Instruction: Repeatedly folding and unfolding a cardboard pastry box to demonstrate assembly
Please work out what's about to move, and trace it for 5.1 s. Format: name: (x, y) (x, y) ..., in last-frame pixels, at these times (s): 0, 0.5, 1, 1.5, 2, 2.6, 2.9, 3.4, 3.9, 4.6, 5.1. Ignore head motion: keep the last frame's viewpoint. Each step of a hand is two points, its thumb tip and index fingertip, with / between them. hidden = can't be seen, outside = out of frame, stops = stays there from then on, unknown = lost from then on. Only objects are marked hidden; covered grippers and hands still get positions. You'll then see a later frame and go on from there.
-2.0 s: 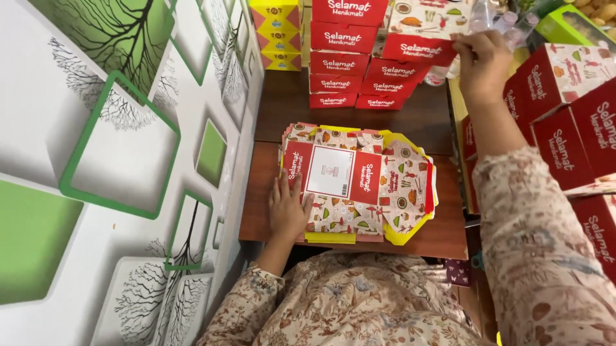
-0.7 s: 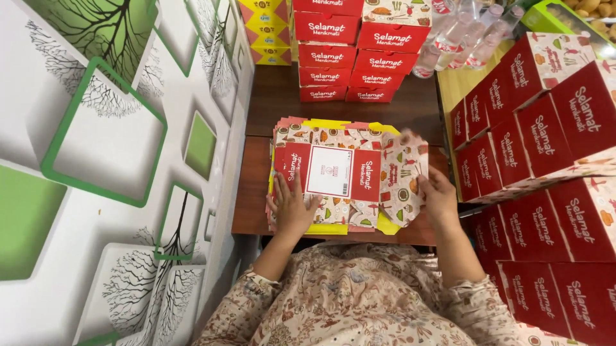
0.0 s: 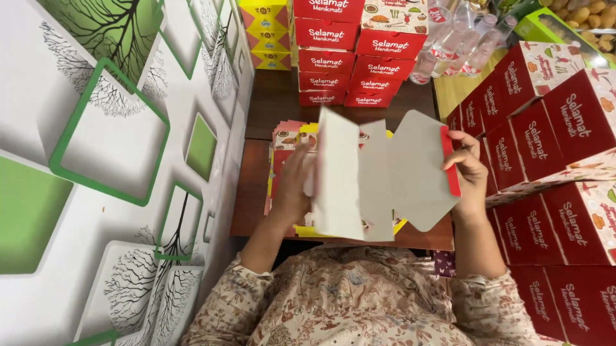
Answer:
red patterned cardboard pastry box: (373, 178) (371, 188) (388, 186) (390, 187) (378, 183) (364, 180) (365, 174) (364, 172) (355, 172) (349, 175) (360, 166)
left hand: (314, 178)/(318, 156) (341, 215)/(357, 199) (341, 219)/(360, 196) (338, 220)/(345, 200) (334, 201)/(331, 197) (343, 242)/(345, 206) (334, 204)/(329, 204) (351, 200)/(348, 187) (350, 199)/(352, 199) (347, 201)/(348, 198) (346, 191)/(347, 189)
right hand: (440, 160)/(443, 170) (384, 174)/(390, 178) (428, 176)/(446, 170) (409, 228)/(432, 220) (417, 221)/(419, 211) (396, 201)/(405, 199) (400, 208)/(405, 204) (401, 218)/(393, 210) (370, 208)/(367, 208) (380, 203)/(379, 201) (380, 200)/(374, 198)

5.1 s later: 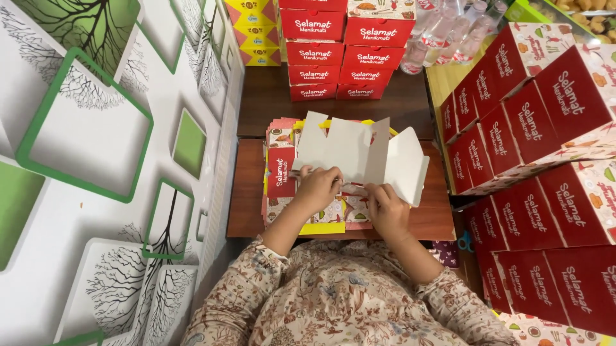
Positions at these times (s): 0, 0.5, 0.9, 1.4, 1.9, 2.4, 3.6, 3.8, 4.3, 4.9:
red patterned cardboard pastry box: (351, 159) (343, 155) (339, 157) (338, 155) (340, 152) (338, 148) (316, 166) (315, 165) (323, 167) (322, 162)
left hand: (339, 184)/(340, 182) (342, 187)/(341, 187) (298, 198)/(292, 165) (322, 191)/(325, 190) (335, 192)/(342, 184) (275, 151)/(277, 129) (349, 203)/(351, 180) (349, 193)/(346, 151) (337, 194)/(342, 194) (326, 189)/(334, 184)
right hand: (373, 191)/(367, 189) (359, 191)/(353, 192) (360, 187)/(350, 185) (353, 189)/(349, 186) (349, 190)/(346, 184) (377, 183)/(377, 173) (348, 167)/(347, 142) (369, 149)/(365, 142) (383, 186)/(380, 182) (368, 197)/(364, 199)

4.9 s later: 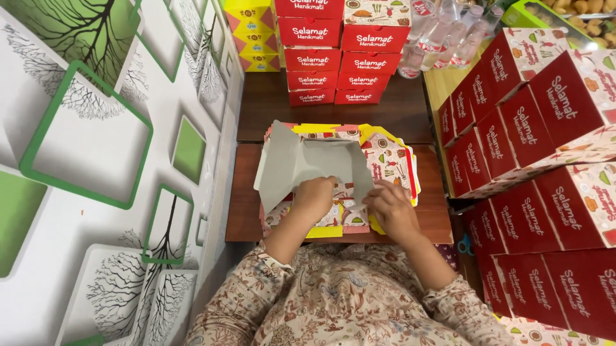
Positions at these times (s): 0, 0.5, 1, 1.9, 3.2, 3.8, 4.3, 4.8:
red patterned cardboard pastry box: (321, 166) (323, 165) (324, 163) (326, 166) (331, 168) (332, 166) (329, 167) (338, 177)
left hand: (325, 192)/(334, 188) (329, 191)/(337, 189) (326, 202)/(338, 176) (320, 194)/(325, 191) (313, 187)/(312, 173) (318, 176)/(296, 166) (291, 143)/(259, 138) (292, 173)/(299, 168)
right hand: (367, 201)/(364, 202) (365, 192)/(366, 195) (351, 194)/(349, 195) (352, 191)/(344, 184) (366, 174)/(369, 172) (369, 172)/(373, 174) (368, 178)/(369, 174) (375, 157)/(399, 126)

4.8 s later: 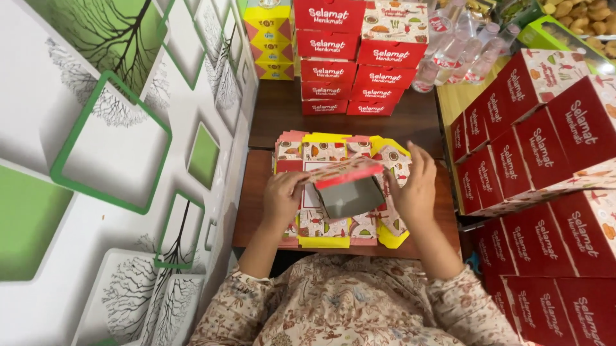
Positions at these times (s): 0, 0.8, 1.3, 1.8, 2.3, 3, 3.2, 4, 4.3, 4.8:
red patterned cardboard pastry box: (346, 188) (348, 192) (353, 187) (349, 188) (426, 56) (402, 15) stops
red patterned cardboard pastry box: (337, 223) (337, 223) (337, 223) (337, 223) (337, 223) (337, 223) (337, 223) (349, 182) (377, 216) (381, 202)
left hand: (301, 183)/(309, 178) (323, 218)/(317, 182) (331, 211)/(329, 187) (321, 217)/(326, 210) (309, 201)/(299, 181) (310, 203)/(293, 179) (315, 203)/(299, 181) (313, 195)/(267, 172) (333, 218)/(333, 182) (336, 208)/(312, 183)
right hand: (385, 171)/(411, 142) (380, 209)/(374, 183) (372, 215)/(375, 196) (377, 218)/(374, 212) (463, 91)/(458, 102) (397, 171)/(412, 153) (401, 200)/(429, 193) (437, 191)/(433, 188) (430, 190)/(435, 187) (416, 183)/(424, 179)

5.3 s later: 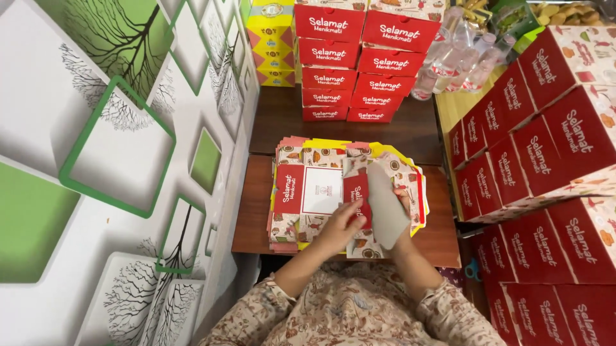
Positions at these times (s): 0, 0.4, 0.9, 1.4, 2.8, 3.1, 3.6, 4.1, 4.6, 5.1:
red patterned cardboard pastry box: (371, 205) (388, 203) (366, 194) (363, 198) (356, 182) (351, 181) (354, 181) (354, 179) (360, 175) (354, 199)
left hand: (365, 220)/(363, 200) (371, 254)/(364, 208) (327, 226)/(310, 206) (309, 228)/(299, 211) (349, 211)/(348, 200) (348, 213)/(348, 198) (306, 236)/(319, 224) (317, 217)/(319, 218) (340, 216)/(352, 204) (308, 175)/(310, 158)
right hand: (381, 198)/(386, 191) (420, 199)/(425, 189) (440, 220)/(433, 208) (388, 258)/(385, 228) (383, 210)/(383, 210) (364, 211)/(360, 210) (361, 209)/(361, 208) (362, 206)/(363, 207) (359, 209)/(356, 199) (388, 208)/(394, 195)

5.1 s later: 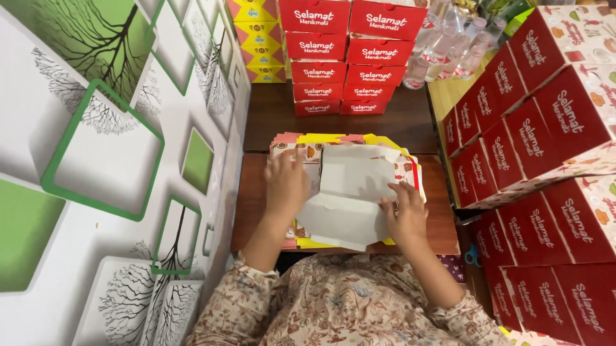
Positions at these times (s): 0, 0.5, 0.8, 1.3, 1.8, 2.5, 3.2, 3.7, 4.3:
red patterned cardboard pastry box: (350, 192) (318, 184) (316, 179) (324, 169) (323, 169) (317, 167) (321, 169) (331, 172) (337, 182)
left hand: (302, 171)/(303, 154) (359, 210)/(356, 193) (346, 221)/(343, 185) (337, 206)/(338, 204) (331, 193)/(335, 193) (333, 221)/(336, 179) (322, 200)/(326, 198) (332, 206)/(335, 201) (307, 205)/(319, 193)
right hand: (384, 200)/(390, 186) (375, 187)/(370, 177) (384, 190)/(371, 182) (377, 201)/(372, 199) (371, 198)/(368, 198) (342, 191)/(345, 187) (341, 192)/(345, 193) (342, 208)/(339, 200) (380, 186)/(376, 177)

